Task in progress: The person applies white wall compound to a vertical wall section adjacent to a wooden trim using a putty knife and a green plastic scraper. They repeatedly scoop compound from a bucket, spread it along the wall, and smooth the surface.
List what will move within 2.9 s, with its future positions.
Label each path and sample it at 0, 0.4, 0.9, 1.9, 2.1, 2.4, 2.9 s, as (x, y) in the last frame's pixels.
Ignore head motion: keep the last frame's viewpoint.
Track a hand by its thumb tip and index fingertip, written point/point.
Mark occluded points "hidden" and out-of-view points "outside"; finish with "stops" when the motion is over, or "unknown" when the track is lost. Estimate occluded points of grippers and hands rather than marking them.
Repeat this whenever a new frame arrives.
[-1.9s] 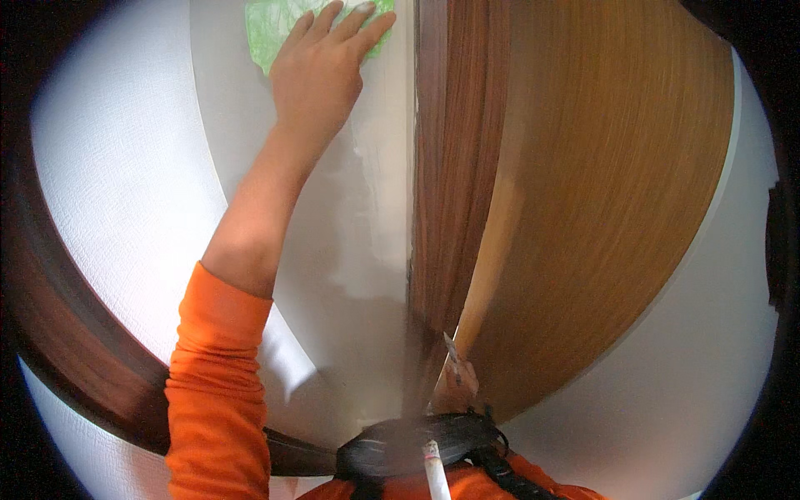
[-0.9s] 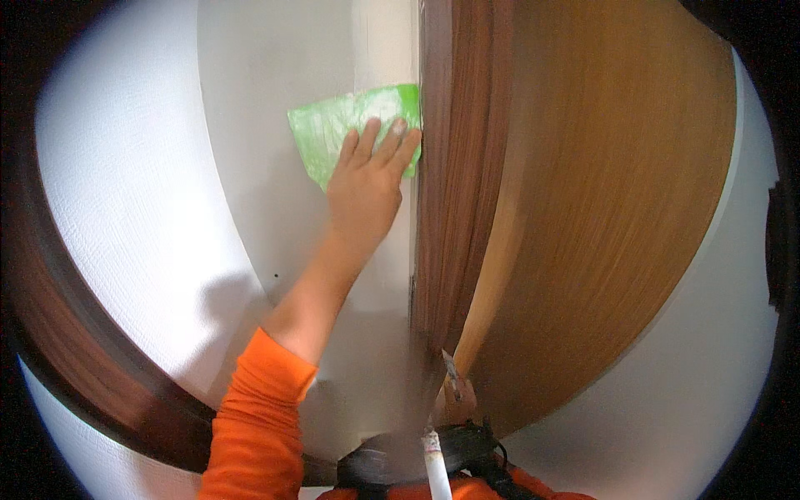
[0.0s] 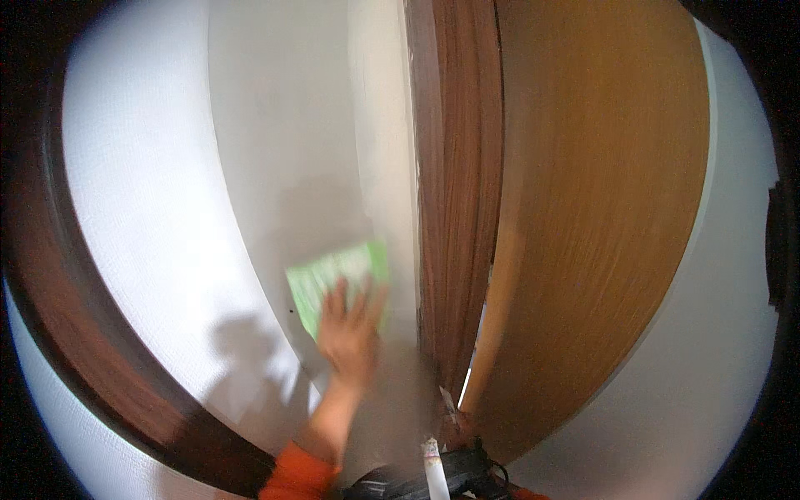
green plastic scraper: (338, 280) outside (319, 27) (346, 268) (351, 228) (371, 222) (345, 319)
left hand: (361, 316)/(381, 284) (330, 20)/outside (356, 43)/(376, 19) (384, 291)/(390, 259) (384, 256)/(388, 220) (370, 260)/(372, 222) (342, 350)/(337, 336)
right hand: (449, 410)/(450, 405) (445, 401)/(447, 396) (450, 406)/(451, 401) (455, 327)/(456, 325) (463, 293)/(463, 290) (466, 280)/(465, 278) (441, 296)/(443, 293)

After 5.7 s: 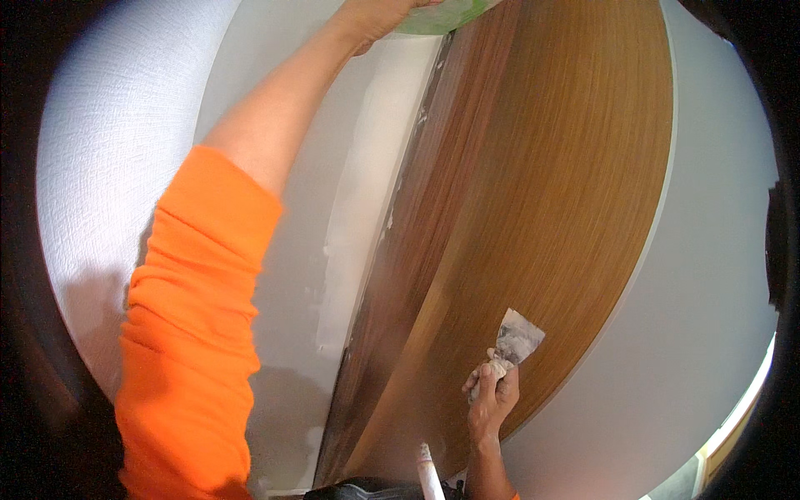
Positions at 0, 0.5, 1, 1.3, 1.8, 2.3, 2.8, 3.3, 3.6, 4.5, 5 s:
green plastic scraper: hidden hidden (453, 87) (445, 125) (430, 216) (362, 228) (349, 296) (333, 440) (297, 467) (306, 450) (318, 453)
metal putty knife: (510, 349) (505, 345) (497, 344) (500, 341) (500, 341) (499, 336) (488, 350) (489, 395) (488, 425) (410, 464) (355, 474)
right hand: (485, 362)/(486, 352) (484, 362)/(485, 351) (478, 361)/(476, 349) (480, 358)/(478, 348) (479, 357)/(478, 346) (479, 352)/(477, 342) (473, 364)/(471, 356) (487, 410)/(486, 413) (486, 438)/(489, 432) (407, 478)/(406, 478) (362, 483)/(355, 481)

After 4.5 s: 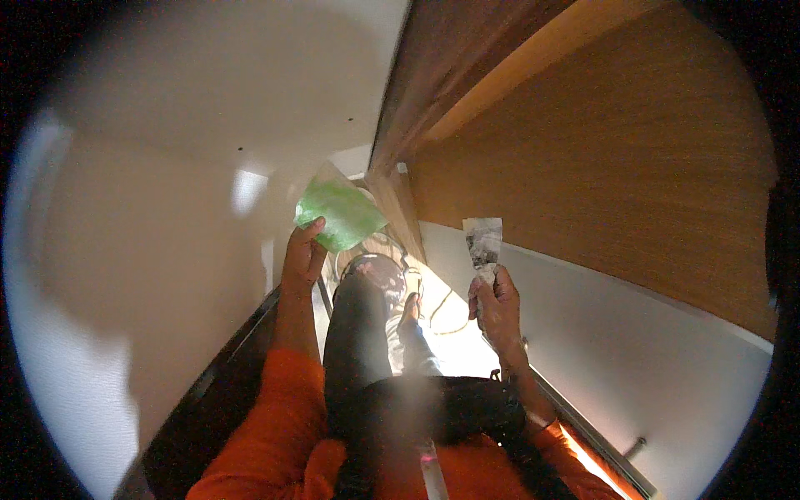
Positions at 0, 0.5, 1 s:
green plastic scraper: (339, 210) (353, 228) (336, 251)
metal putty knife: (484, 256) (405, 259) (406, 287)
left hand: (322, 223)/(323, 206) (340, 244)/(341, 226) (328, 267)/(335, 250)
right hand: (475, 281)/(472, 277) (412, 276)/(404, 268) (422, 308)/(411, 291)

